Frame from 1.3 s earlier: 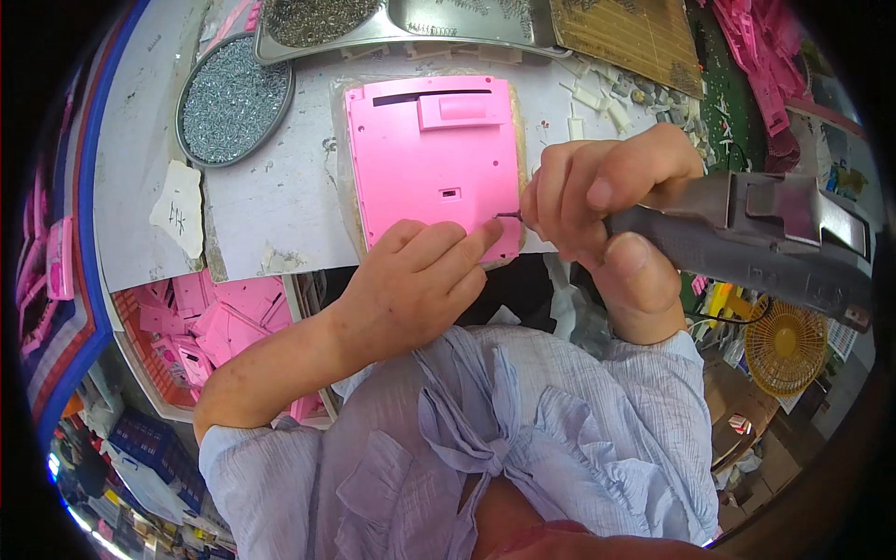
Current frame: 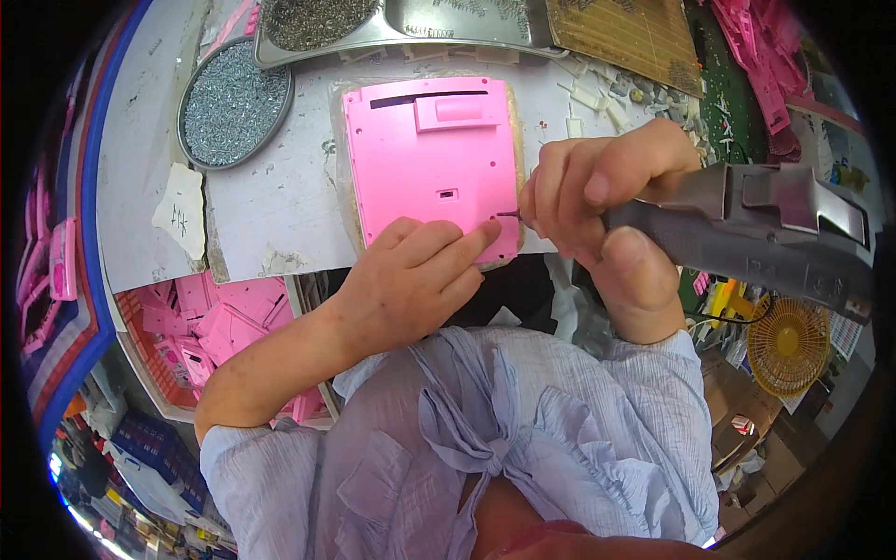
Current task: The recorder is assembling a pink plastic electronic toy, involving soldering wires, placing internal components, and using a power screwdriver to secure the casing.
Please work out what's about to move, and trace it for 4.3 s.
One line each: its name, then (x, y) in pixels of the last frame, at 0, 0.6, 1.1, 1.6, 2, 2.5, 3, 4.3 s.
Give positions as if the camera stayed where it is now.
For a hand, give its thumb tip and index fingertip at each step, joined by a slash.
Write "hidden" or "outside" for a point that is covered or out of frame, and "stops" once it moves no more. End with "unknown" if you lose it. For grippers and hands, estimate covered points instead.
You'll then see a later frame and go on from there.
gray power screwdriver: (728, 235) (727, 249) (740, 258) (735, 259) (734, 257) (780, 311) (783, 377) (680, 379)
left hand: (459, 288)/(461, 276) (457, 289)/(461, 276) (466, 254)/(458, 246) (473, 266)/(469, 263) (467, 277)/(475, 256) (492, 267)/(477, 269) (488, 258)/(468, 272) (450, 213)/(429, 207)
right hand: (629, 260)/(599, 173) (618, 296)/(601, 197) (659, 281)/(634, 185) (630, 287)/(612, 190) (637, 283)/(618, 190) (721, 358)/(728, 252) (731, 426)/(761, 330) (554, 342)/(574, 306)

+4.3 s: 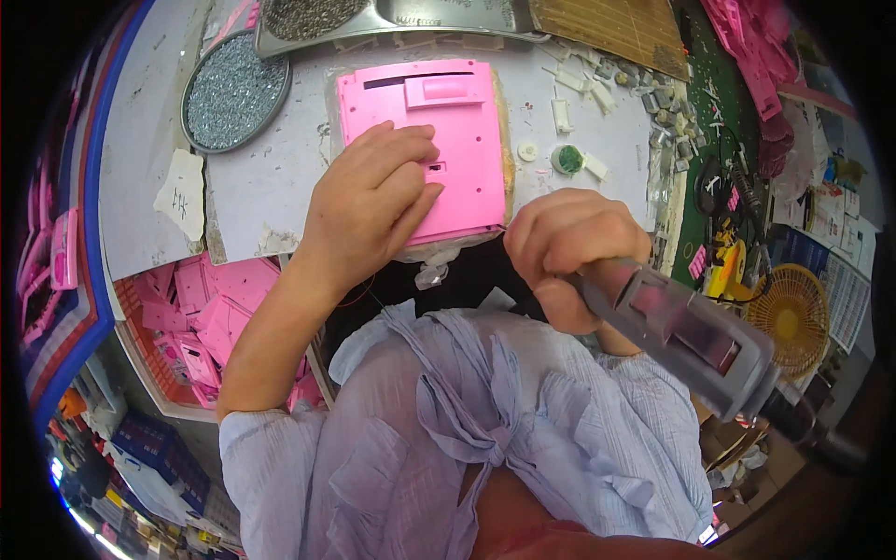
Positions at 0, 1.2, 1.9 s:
gray power screwdriver: (672, 330) (659, 3) outside
left hand: (438, 187)/(418, 181) (437, 197)/(415, 200) (405, 184)/(399, 164)
right hand: (537, 294)/(557, 259) (522, 7)/(536, 12) (525, 141)/(450, 38)

